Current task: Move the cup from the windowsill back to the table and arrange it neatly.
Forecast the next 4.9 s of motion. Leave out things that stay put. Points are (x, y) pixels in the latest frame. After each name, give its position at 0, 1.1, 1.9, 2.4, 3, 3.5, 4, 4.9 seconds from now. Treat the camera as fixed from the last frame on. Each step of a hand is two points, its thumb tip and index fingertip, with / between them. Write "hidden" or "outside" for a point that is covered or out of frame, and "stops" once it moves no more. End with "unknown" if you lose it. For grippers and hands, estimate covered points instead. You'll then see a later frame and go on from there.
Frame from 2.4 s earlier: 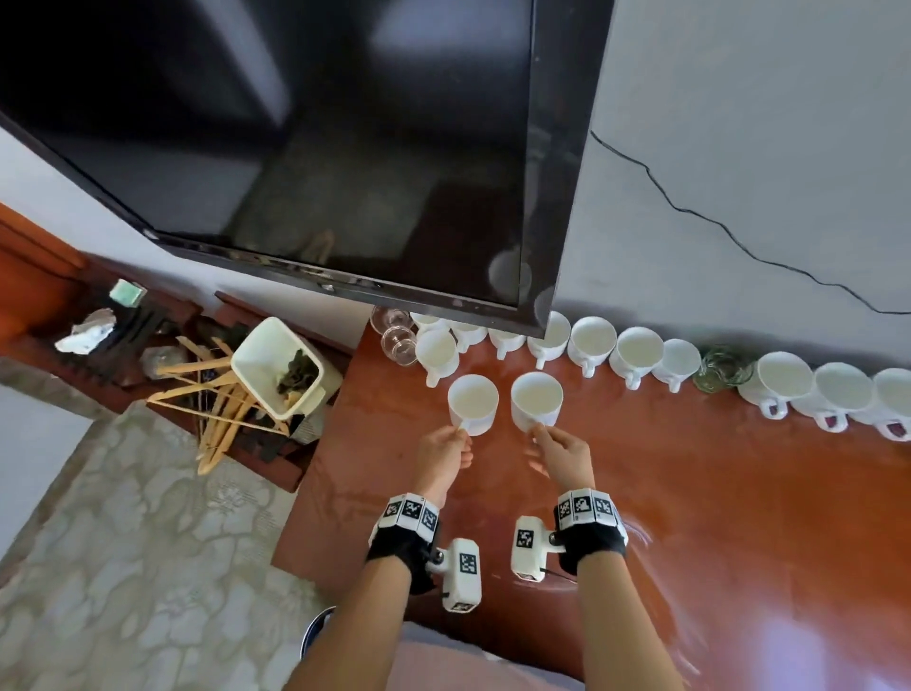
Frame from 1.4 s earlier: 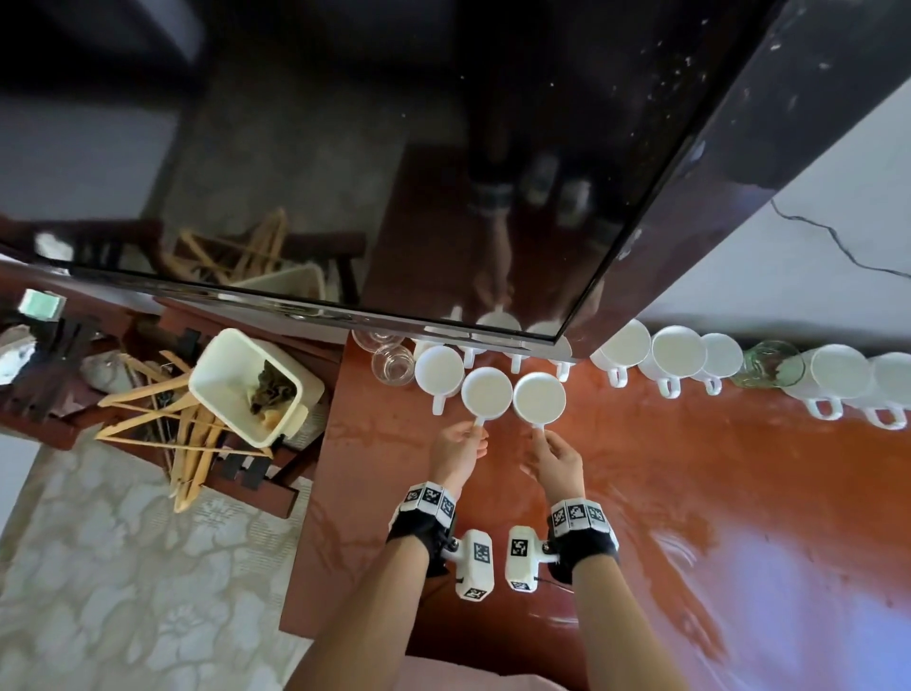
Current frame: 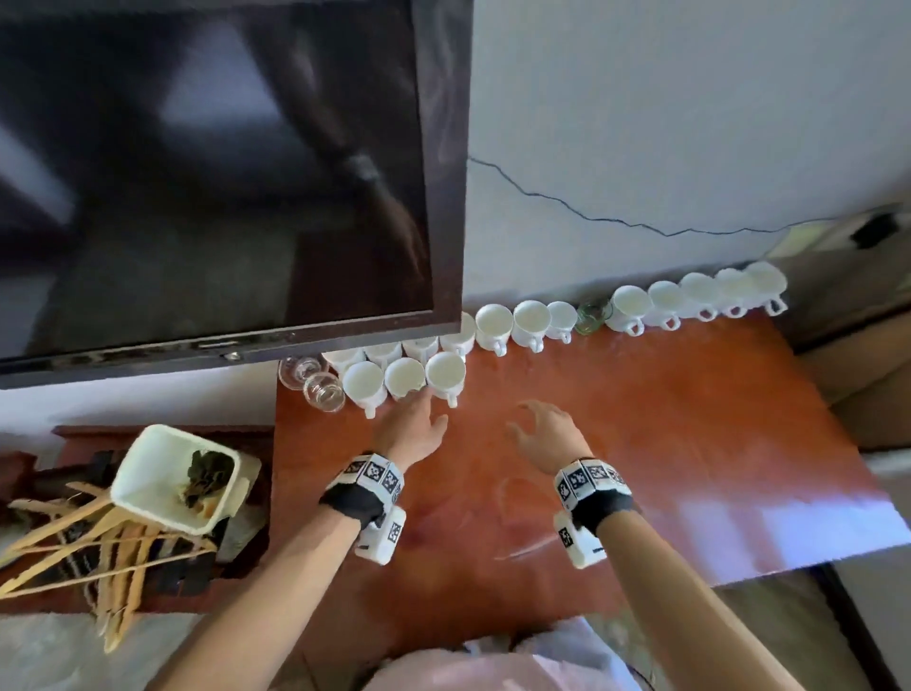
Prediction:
left hand: (452, 412)/(440, 396) outside unknown
right hand: (514, 423)/(527, 403) outside unknown

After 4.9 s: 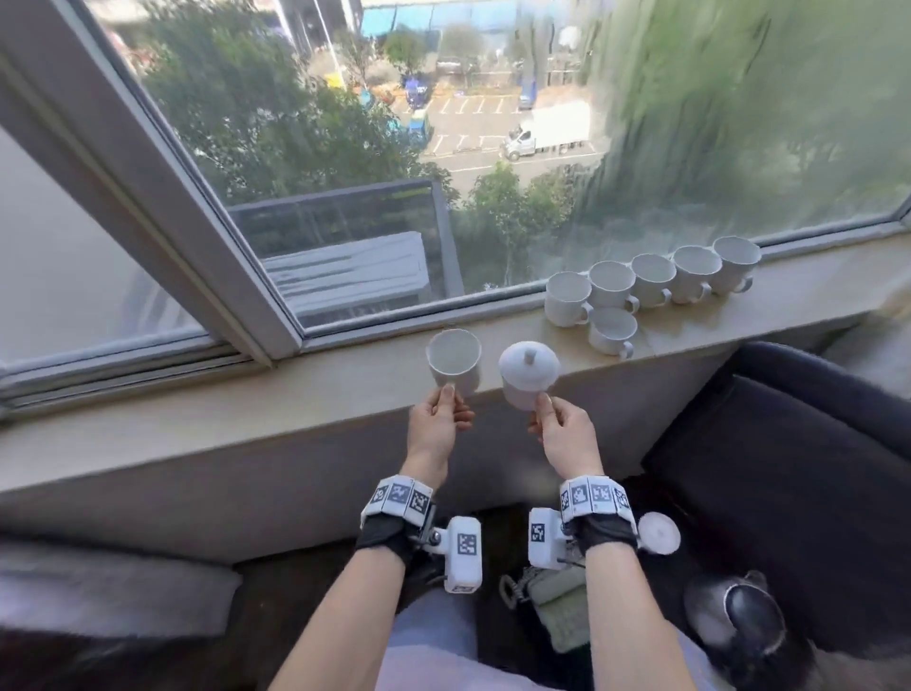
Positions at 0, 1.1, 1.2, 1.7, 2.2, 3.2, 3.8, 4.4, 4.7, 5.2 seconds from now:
white mug: (454, 359) outside outside hidden hidden hidden hidden hidden hidden hidden
white mug with lid: (528, 373) outside outside outside hidden outside outside outside outside outside
left hand: (444, 391)/(459, 406) outside outside unknown
right hand: (538, 396)/(530, 427) outside outside outside outside outside outside outside outside outside

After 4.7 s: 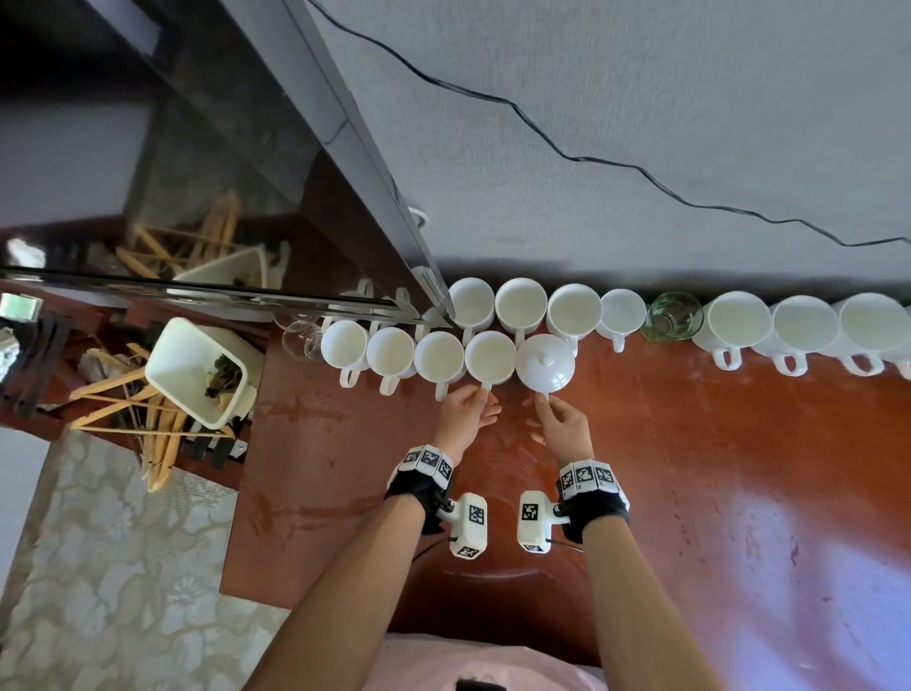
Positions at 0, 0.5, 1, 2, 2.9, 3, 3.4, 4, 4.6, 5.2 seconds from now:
left hand: (483, 391)/(493, 403) (488, 404)/(484, 396) (537, 458)/(538, 414) unknown
right hand: (537, 396)/(525, 408) (537, 398)/(536, 406) (590, 461)/(614, 432) unknown

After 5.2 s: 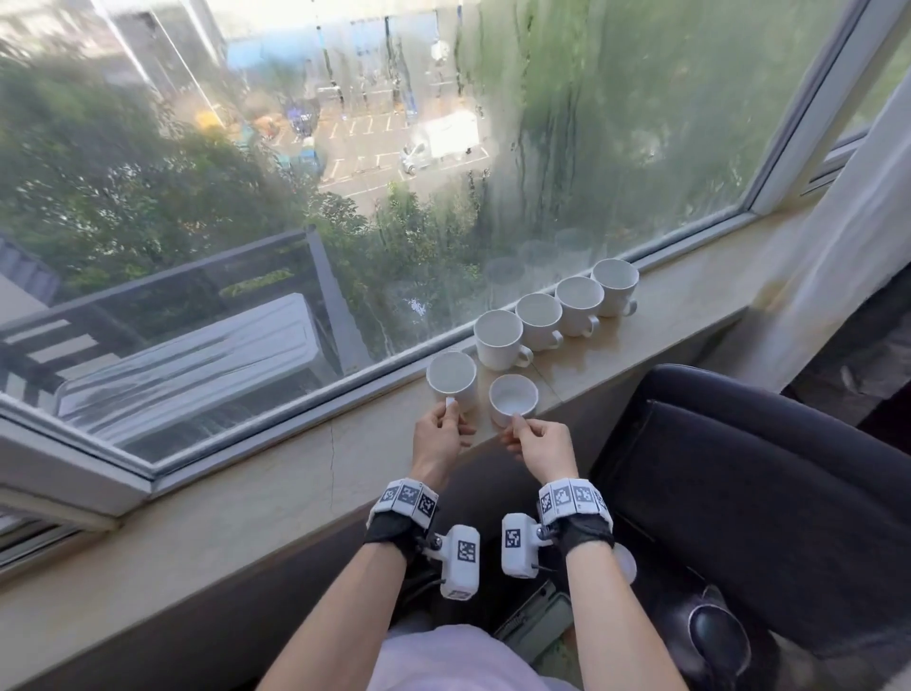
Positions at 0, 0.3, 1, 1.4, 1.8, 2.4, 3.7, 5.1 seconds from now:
white mug: (453, 380) (417, 403) (36, 624) outside hidden hidden hidden hidden
small white cup: (514, 399) (510, 408) (166, 531) outside hidden hidden hidden hidden
left hand: (452, 404)/(465, 417) (411, 432)/(429, 440) outside outside unknown
right hand: (515, 418)/(504, 440) (506, 427)/(496, 453) (162, 586)/(164, 613) outside unknown

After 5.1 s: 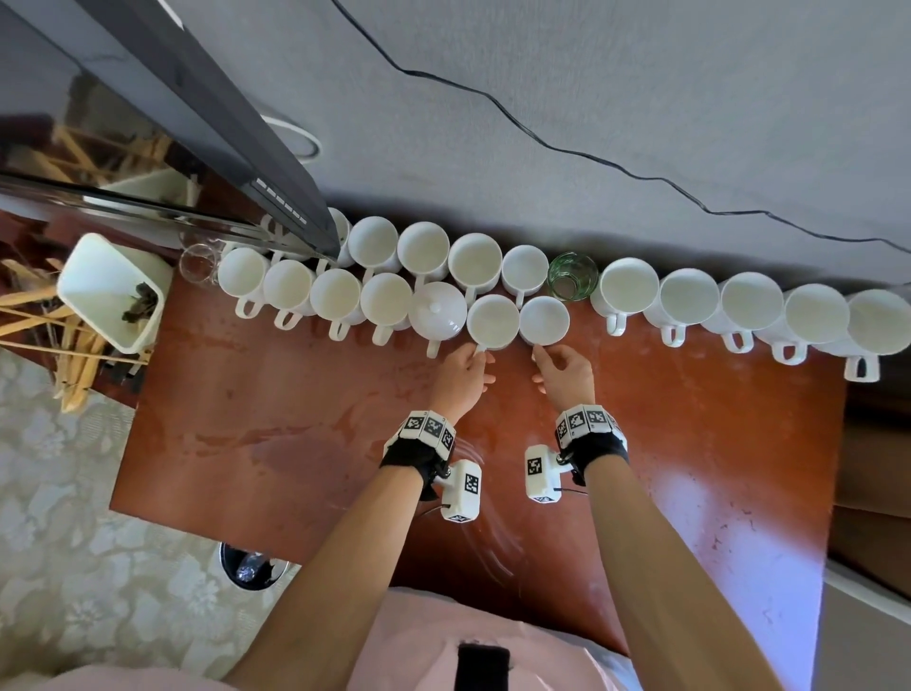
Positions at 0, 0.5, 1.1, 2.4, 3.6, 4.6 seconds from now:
left hand: (478, 351)/(489, 363) (492, 361)/(493, 367) (752, 628)/(756, 558) outside outside outside
right hand: (537, 348)/(537, 357) (559, 406)/(561, 405) (806, 661)/(842, 618) outside outside outside

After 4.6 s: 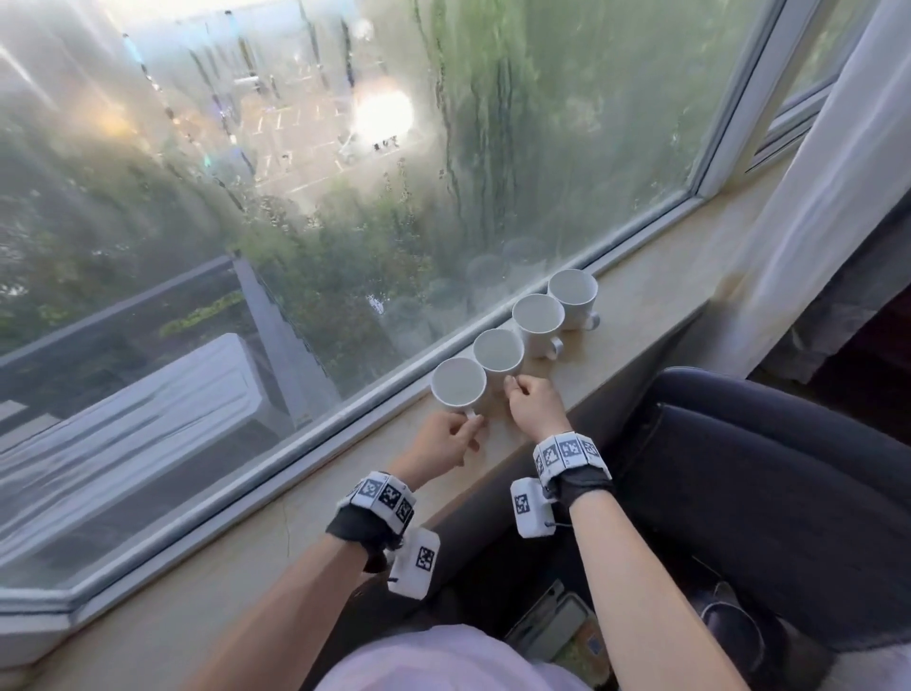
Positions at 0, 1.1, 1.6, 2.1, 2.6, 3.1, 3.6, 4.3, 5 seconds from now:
white mug: (458, 386) (448, 400) (487, 439) outside hidden hidden hidden hidden hidden
white mug: (498, 353) (505, 399) (568, 449) (342, 673) hidden hidden hidden hidden hidden
left hand: (478, 416)/(479, 440) (452, 426)/(460, 453) (486, 478)/(498, 508) outside unknown
right hand: (508, 380)/(515, 408) (507, 424)/(504, 458) (584, 481)/(572, 516) outside unknown

